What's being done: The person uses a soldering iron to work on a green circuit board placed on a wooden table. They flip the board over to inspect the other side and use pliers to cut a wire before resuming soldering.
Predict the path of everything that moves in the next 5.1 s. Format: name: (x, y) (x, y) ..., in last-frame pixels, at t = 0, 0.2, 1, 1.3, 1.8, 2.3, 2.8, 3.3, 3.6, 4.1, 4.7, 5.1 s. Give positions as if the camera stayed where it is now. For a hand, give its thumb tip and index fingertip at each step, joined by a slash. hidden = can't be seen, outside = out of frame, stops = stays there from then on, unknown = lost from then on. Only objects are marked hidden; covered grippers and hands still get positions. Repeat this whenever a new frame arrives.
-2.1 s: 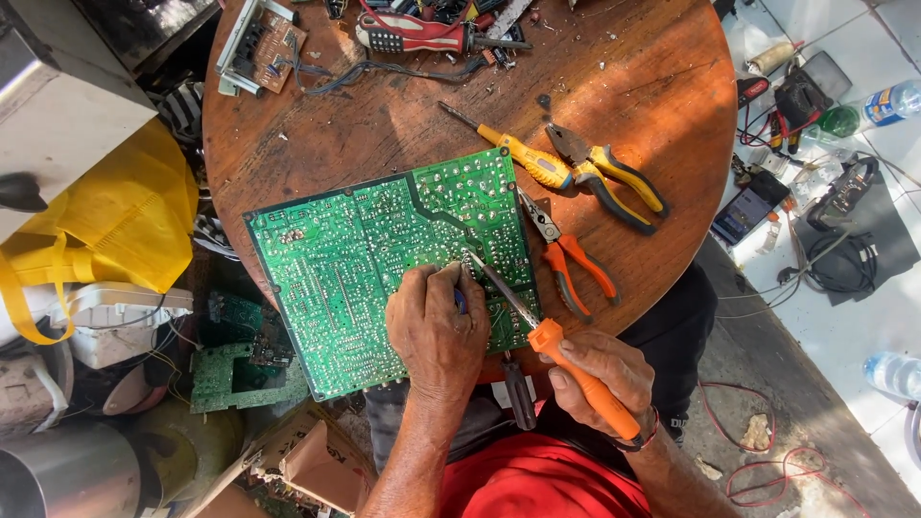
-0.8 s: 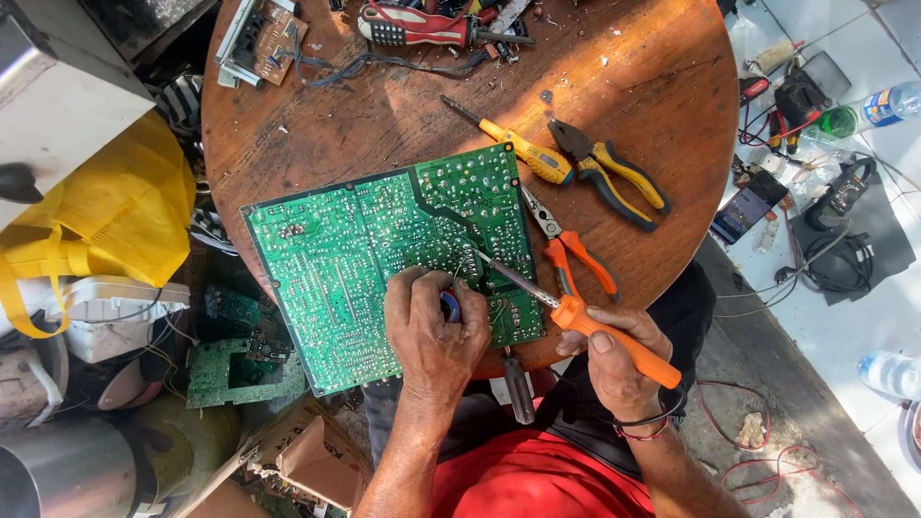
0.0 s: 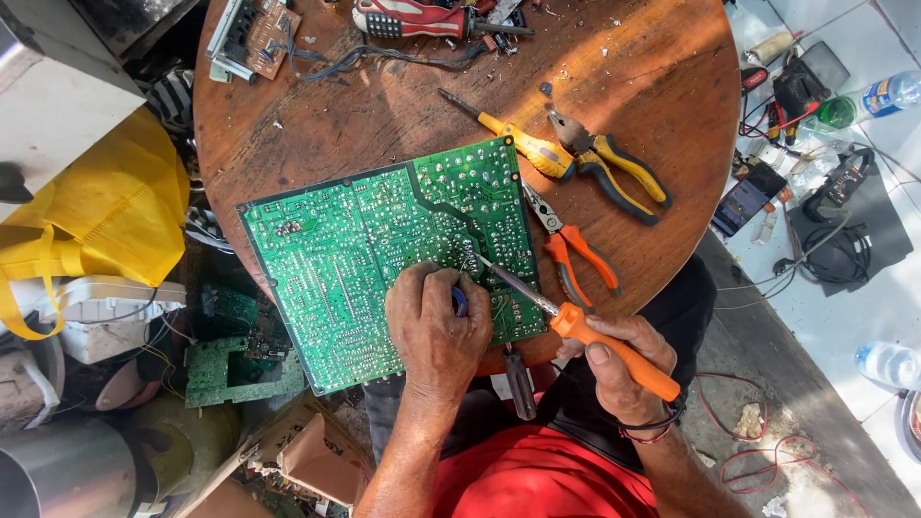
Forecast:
orange soldering iron: (577, 327) (579, 326) (579, 331) (576, 331) (579, 335) (580, 336) (582, 339) stops
left hand: (459, 279)/(454, 279) (460, 277)/(454, 277) (461, 281)/(458, 285) (460, 281)/(458, 284) (463, 285)/(461, 288) (463, 286)/(460, 291) (460, 288)/(460, 298) (461, 292)/(459, 300) stops
right hand: (593, 348)/(591, 321) (593, 348)/(591, 324) (590, 354)/(589, 330) (590, 354)/(589, 330) (592, 358)/(593, 334) (593, 357)/(592, 333) (597, 362)/(597, 337) stops

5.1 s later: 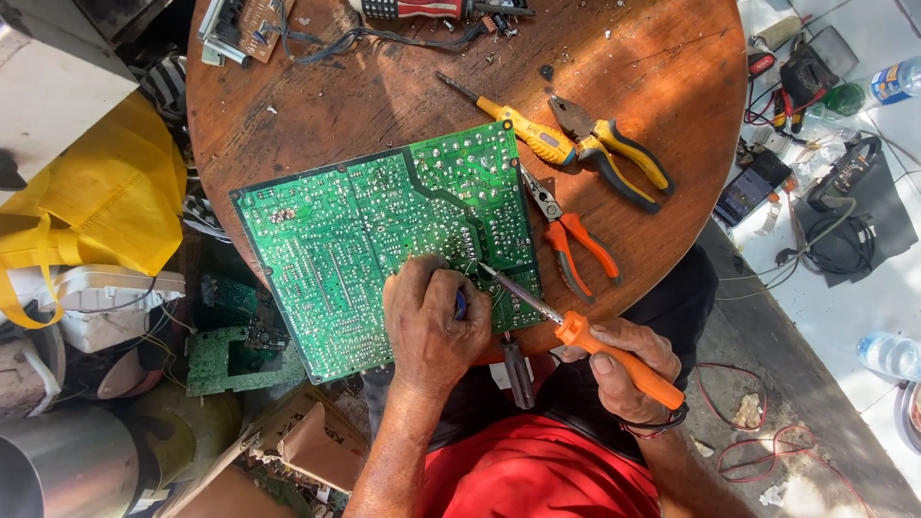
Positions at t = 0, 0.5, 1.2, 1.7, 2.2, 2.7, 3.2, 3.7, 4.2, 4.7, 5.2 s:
green circuit board: (387, 252) (387, 252) (397, 265) (397, 261) (401, 244) (403, 244) (478, 284) (485, 313) (432, 305) (403, 194) (331, 201)
orange soldering iron: (581, 334) (599, 329) (632, 351) (548, 395) (566, 408) (567, 419) (691, 474) (763, 436) (839, 365) (675, 114) (661, 106)
black-handled screwdriver: (518, 376) (518, 376) (518, 376) (515, 361) (518, 357) (519, 360) (586, 398) (596, 368) (551, 275) outside outside
left hand: (459, 287)/(459, 294) (464, 284)/(459, 287) (467, 373)/(447, 373) (473, 337)/(446, 332) (445, 299)/(438, 291) (450, 305)/(432, 301) (476, 339)/(462, 306) (457, 346)/(453, 309) (449, 292)/(422, 279) (402, 203)/(422, 123) (285, 291)/(225, 273)
right hand: (596, 356)/(596, 333) (613, 354)/(617, 329) (592, 401)/(615, 384) (513, 419)/(528, 427) (529, 422)/(539, 442) (521, 430)/(536, 451) (608, 482)/outside (599, 464)/outside (610, 408)/(750, 378) (690, 160)/(659, 140) (701, 122)/(647, 118)

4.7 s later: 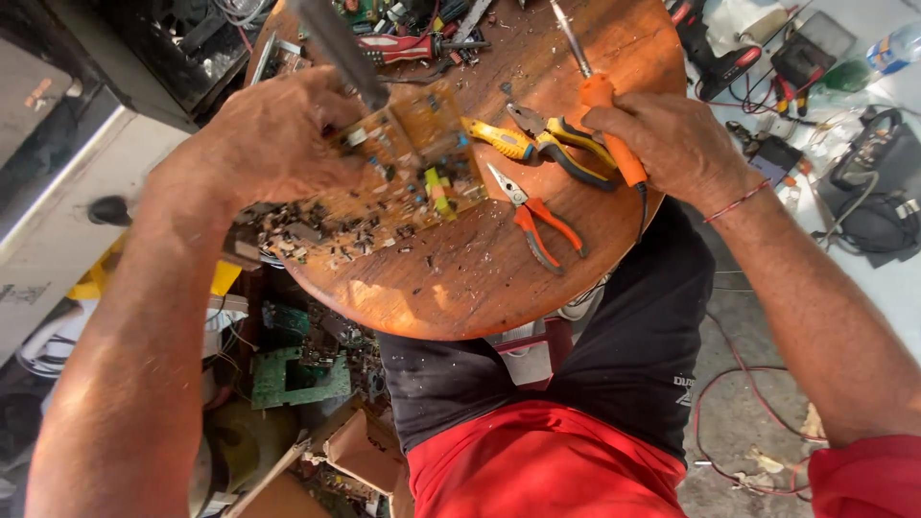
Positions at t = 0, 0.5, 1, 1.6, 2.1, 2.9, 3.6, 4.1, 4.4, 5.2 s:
green circuit board: (377, 180) (330, 174) (335, 219) (298, 269) (362, 328) (382, 302) (402, 278) (433, 264) (404, 275) (371, 328)
orange soldering iron: (599, 98) (593, 100) (602, 32) (558, 7) (559, 52) stops
black-handled screwdriver: (338, 46) (129, 237) (216, 313) (117, 393) (262, 301) (384, 223) (403, 187) (405, 208) (289, 253) (162, 439)
left hand: (367, 179)/(382, 124) (274, 222)/(242, 217) (305, 260)/(308, 257) (267, 304)/(267, 312) (315, 242)/(356, 221) (405, 258)/(409, 249) (442, 286)/(426, 157) (477, 238)/(410, 238) (395, 252)/(356, 253) (238, 402)/(280, 334)
right hand: (627, 136)/(590, 121) (642, 105)/(589, 108) (624, 58)/(603, 53) (596, 49)/(556, 18) (258, 351)/(176, 233) (302, 285)/(265, 255) (333, 257)/(311, 204) (564, 259)/(570, 150) (513, 297)/(532, 234) (466, 308)/(473, 250)

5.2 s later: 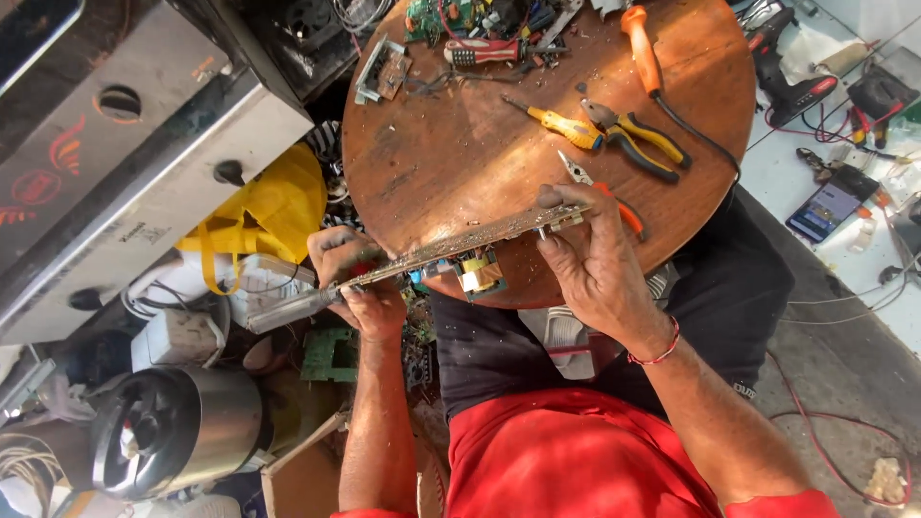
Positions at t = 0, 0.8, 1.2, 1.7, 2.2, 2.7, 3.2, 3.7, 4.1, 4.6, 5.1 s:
green circuit board: (460, 249) (433, 260) (431, 261) (419, 252) (437, 226) (502, 184) (518, 187) (364, 212) stops
blue solder wire spool: (360, 269) (351, 263) (354, 261) (356, 250) hidden hidden hidden hidden hidden hidden hidden
orange needle-nose pliers: (597, 191) (597, 191) (597, 191) (597, 191) (597, 191) (597, 191) (610, 205) (617, 136) (587, 131) (592, 140) (604, 144)
black-handled screwdriver: (292, 309) (284, 286) (282, 281) (280, 271) (243, 271) (493, 126) (542, 128) (540, 131) (533, 137) (529, 143) (537, 136)
left hand: (352, 290)/(381, 253) (320, 291)/(356, 252) (340, 272)/(361, 246) (323, 270)/(361, 244) (336, 232)/(349, 225) (522, 156)/(499, 150) (527, 162)/(512, 155) (516, 159)/(504, 162) (515, 162)/(503, 159) (520, 158)/(507, 155) (525, 162)/(512, 157)
right hand: (544, 240)/(555, 191) (519, 261)/(495, 234) (518, 266)/(497, 239) (520, 238)/(508, 227) (552, 193)/(538, 189) (567, 241)/(570, 208) (604, 238)/(623, 196) (602, 228)/(630, 115) (593, 210)/(605, 104) (596, 218)/(613, 108) (593, 230)/(618, 107)

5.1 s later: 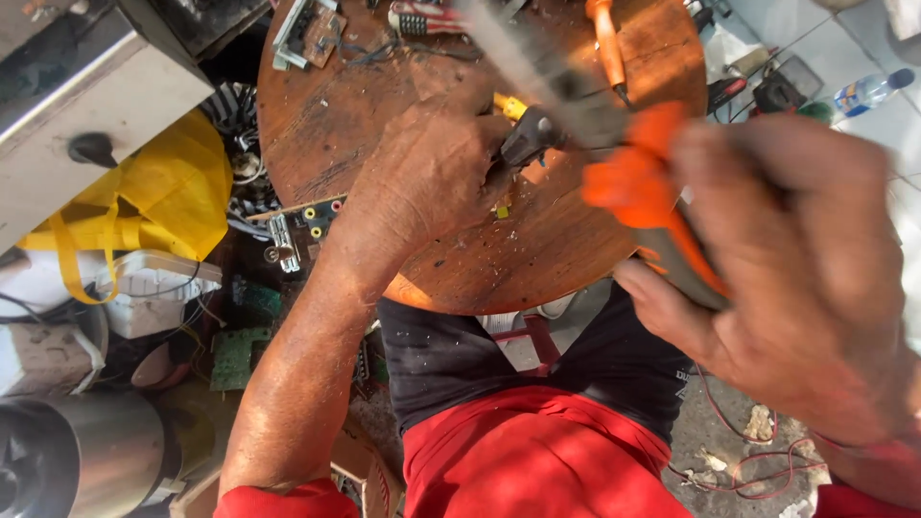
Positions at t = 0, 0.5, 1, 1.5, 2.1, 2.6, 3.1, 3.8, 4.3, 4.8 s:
green circuit board: (309, 223) (309, 233) (435, 171) (446, 229) (447, 234) (453, 240) (452, 240) (441, 248) (436, 256) (424, 281)
blue solder wire spool: hidden hidden hidden hidden hidden (381, 177) (425, 137) stops
orange needle-nose pliers: (640, 165) (682, 162) (596, 221) (577, 189) stops
black-handled screwdriver: (527, 138) (528, 144) (350, 150) (518, 360) (536, 343) (536, 341) (537, 339) (545, 340) (562, 331) (569, 357)
left hand: (512, 168)/(496, 160) (507, 161)/(496, 161) (441, 154)/(411, 149) (502, 294)/(506, 277) (511, 293)/(524, 278) (390, 177)/(396, 167) (442, 129)/(419, 95) (379, 307)/(361, 312) (371, 317)/(354, 333) (363, 325)/(356, 334)
right hand: (631, 269)/(696, 133) (669, 279)/(747, 119) (594, 256)/(620, 205) (582, 248)/(593, 217) (537, 351)/(523, 349) (531, 346)/(511, 339) (528, 349)/(532, 364) (532, 352)/(534, 354) (551, 343)/(536, 336) (624, 290)/(612, 266)

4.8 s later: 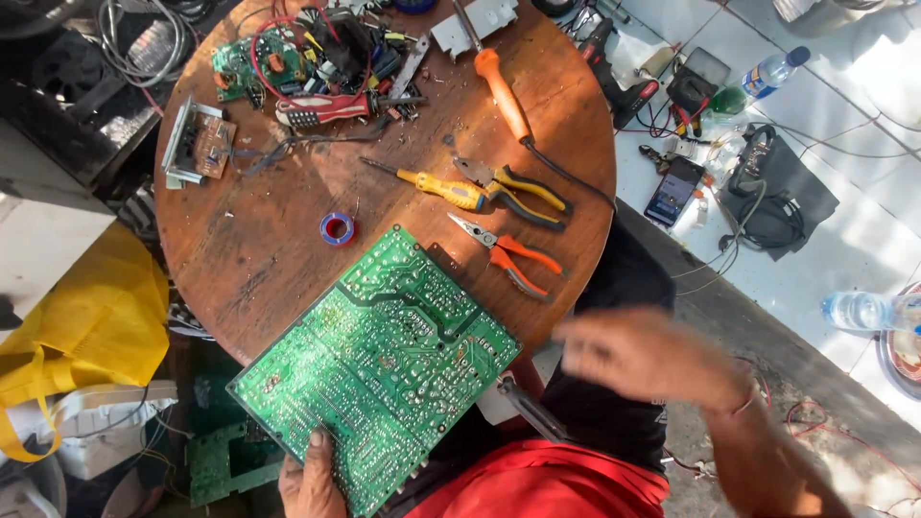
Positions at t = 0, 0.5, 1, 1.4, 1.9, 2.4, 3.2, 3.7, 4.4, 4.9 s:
green circuit board: (374, 367) (340, 382) (342, 377) stops
orange soldering iron: (489, 68) (486, 70) (598, 235) (522, 404) (503, 398) (500, 397) (500, 399) (494, 404) (486, 415) (484, 415)
black-handled screwdriver: (537, 413) (508, 418) (501, 415) (502, 412) (500, 414) (500, 414) (501, 413) (502, 416) hidden hidden
left hand: (314, 436)/(312, 442) (291, 455)/(289, 471) (290, 448)/(290, 482) (291, 448)/(282, 491) (291, 446)/(294, 467) (292, 449)/(281, 496) (295, 452)/(276, 507) (293, 453)/(280, 504) (289, 448)/(290, 487) (287, 450)/(292, 470)
right hand: (563, 360)/(550, 329) (523, 103)/(503, 112) (618, 291)/(620, 273) (545, 442)/(542, 420) (525, 432)/(521, 411) (523, 432)/(518, 409) (523, 433)/(517, 409) (509, 434)/(507, 417) (506, 447)/(502, 428) (501, 446)/(497, 430)

